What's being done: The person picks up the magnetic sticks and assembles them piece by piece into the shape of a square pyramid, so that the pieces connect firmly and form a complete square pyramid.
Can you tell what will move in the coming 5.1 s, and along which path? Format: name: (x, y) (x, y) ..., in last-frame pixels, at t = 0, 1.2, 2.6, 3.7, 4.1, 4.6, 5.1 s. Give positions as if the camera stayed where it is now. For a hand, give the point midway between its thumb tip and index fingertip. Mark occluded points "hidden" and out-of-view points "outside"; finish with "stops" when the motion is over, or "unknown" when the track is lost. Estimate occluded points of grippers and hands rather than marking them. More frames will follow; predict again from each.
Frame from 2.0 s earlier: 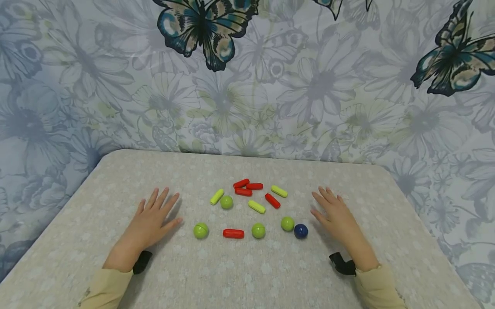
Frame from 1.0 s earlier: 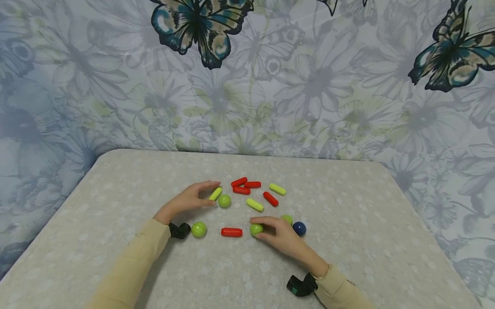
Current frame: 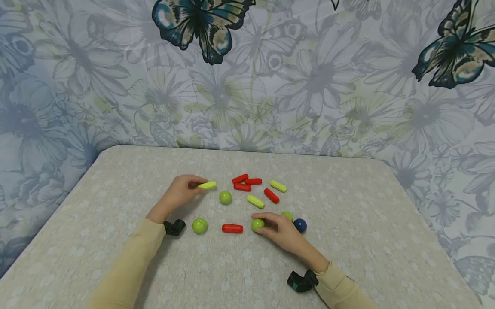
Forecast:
yellow-green magnetic stick: (207, 185) (238, 240) (242, 239) stops
green magnetic ball: (258, 225) (258, 226) (260, 237) (260, 237) (259, 242) (250, 255) (243, 256)
green magnetic ball: (200, 226) (200, 226) hidden (225, 238) (225, 232) (233, 222) (242, 220)
red magnetic stick: (232, 228) (233, 227) (233, 226) (233, 226) (233, 226) (238, 216) (243, 211)
left hand: (199, 186) (231, 239) (218, 225) (222, 238) (219, 231) (227, 221) (236, 218)
right hand: (249, 223) (248, 225) (250, 238) (251, 237) (252, 241) (240, 255) (236, 257)

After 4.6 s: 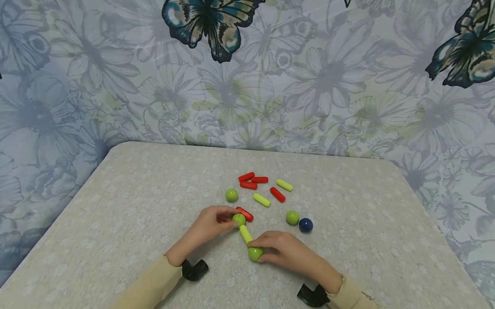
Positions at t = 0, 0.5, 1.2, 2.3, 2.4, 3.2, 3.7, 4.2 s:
red magnetic stick: (244, 214) (249, 209) (248, 209) (227, 214) (230, 215) stops
left hand: (233, 219) (242, 216) (238, 204) (219, 215) (221, 216) (222, 219) (222, 214) (232, 197)
right hand: (246, 252) (241, 254) (240, 254) (241, 254) (241, 254) (240, 217) stops

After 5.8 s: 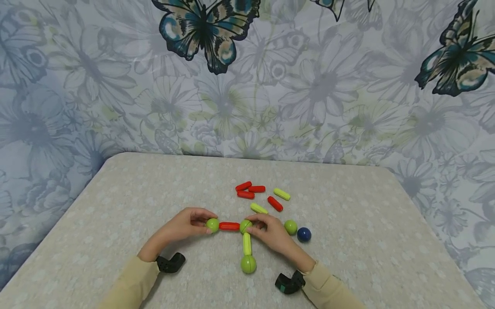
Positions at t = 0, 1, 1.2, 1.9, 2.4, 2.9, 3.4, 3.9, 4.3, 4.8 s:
yellow-green magnetic stick: (247, 244) (243, 242) (243, 242) (234, 265) (234, 260) stops
green magnetic ball: (248, 264) (238, 261) (238, 261) (215, 273) (214, 260) stops
green magnetic ball: (246, 227) (247, 225) (247, 226) (252, 257) stops
red magnetic stick: (230, 227) (231, 220) (232, 220) (248, 238) (252, 240) stops
green magnetic ball: (213, 225) (216, 215) (217, 215) (243, 223) (251, 223) stops
yellow-green magnetic stick: (259, 209) (259, 209) (259, 209) (259, 209) (259, 209) (259, 208) (257, 206) (233, 220) (235, 220) (234, 224)
green magnetic ball: (290, 227) (290, 227) (290, 227) (290, 227) (290, 227) (297, 222) (301, 221) stops
left hand: (209, 224) (238, 254) (238, 252) (219, 272) (218, 262) stops
right hand: (239, 224) (239, 223) (239, 224) (242, 217) (242, 220) (254, 210) (252, 209) (230, 221) stops

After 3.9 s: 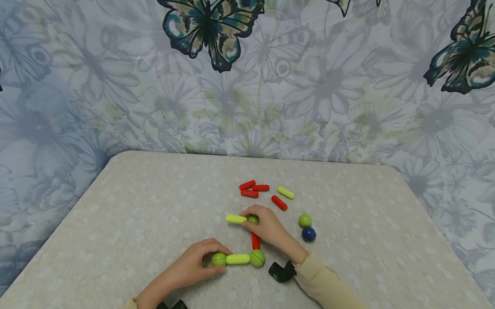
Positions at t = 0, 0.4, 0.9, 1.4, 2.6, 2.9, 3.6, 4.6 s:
green magnetic ball: (306, 221) (306, 221) (306, 221) (306, 221) (306, 221) (306, 220) (299, 212) (222, 223)
right hand: (234, 220) (236, 221) (236, 221) (236, 221) (294, 207) (296, 216) (290, 210) (214, 224)

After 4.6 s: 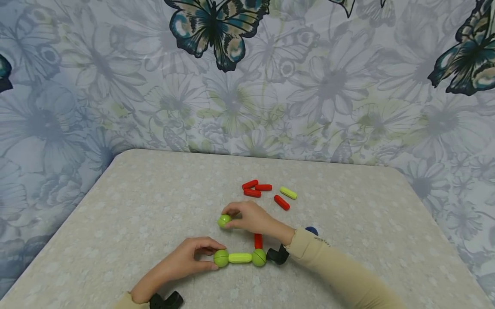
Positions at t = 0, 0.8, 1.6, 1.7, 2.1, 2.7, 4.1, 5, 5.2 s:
yellow-green magnetic stick: (240, 257) (240, 257) (240, 257) (241, 259) (236, 256) (229, 238) stops
green magnetic ball: (221, 258) (221, 258) (221, 260) (222, 259) (220, 248) (225, 223) (229, 224) stops
green magnetic ball: (259, 257) (259, 257) (259, 257) (261, 259) (253, 265) (232, 257) stops
red magnetic stick: (258, 240) (258, 240) (258, 240) (260, 240) (262, 246) (250, 252) (248, 258) stops
green magnetic ball: hidden hidden (258, 222) (259, 222) (267, 229) (267, 247) (267, 257) stops
yellow-green magnetic stick: (242, 222) (242, 222) (242, 222) (243, 222) (252, 223) (262, 229) (264, 238) stops
green magnetic ball: (224, 221) (225, 222) (225, 222) (227, 222) (238, 217) (257, 215) (262, 222) stops
yellow-green magnetic stick: (288, 193) (288, 193) (288, 193) (288, 193) (288, 193) (288, 193) (288, 193) (248, 211) (245, 213)
left hand: (216, 258) (217, 257) (218, 258) (218, 258) (218, 247) (219, 221) (223, 221) stops
right hand: (217, 222) (230, 224) (247, 219) (250, 220) (258, 228) (258, 246) (286, 196) (246, 213) (244, 216)

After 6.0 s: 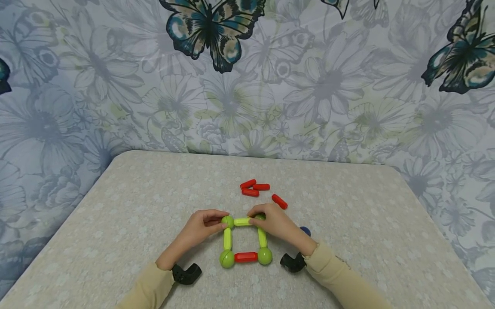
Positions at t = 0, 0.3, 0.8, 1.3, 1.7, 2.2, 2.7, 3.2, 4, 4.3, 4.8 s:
red magnetic stick: (279, 202) (279, 202) (279, 202) (279, 201) (280, 200) (284, 202) (258, 219) (235, 240) (232, 243) stops
right hand: (242, 219) (263, 214) (294, 217) (276, 201) (276, 201) (280, 199) (256, 212) (231, 232) (235, 232) (256, 246) (254, 254)

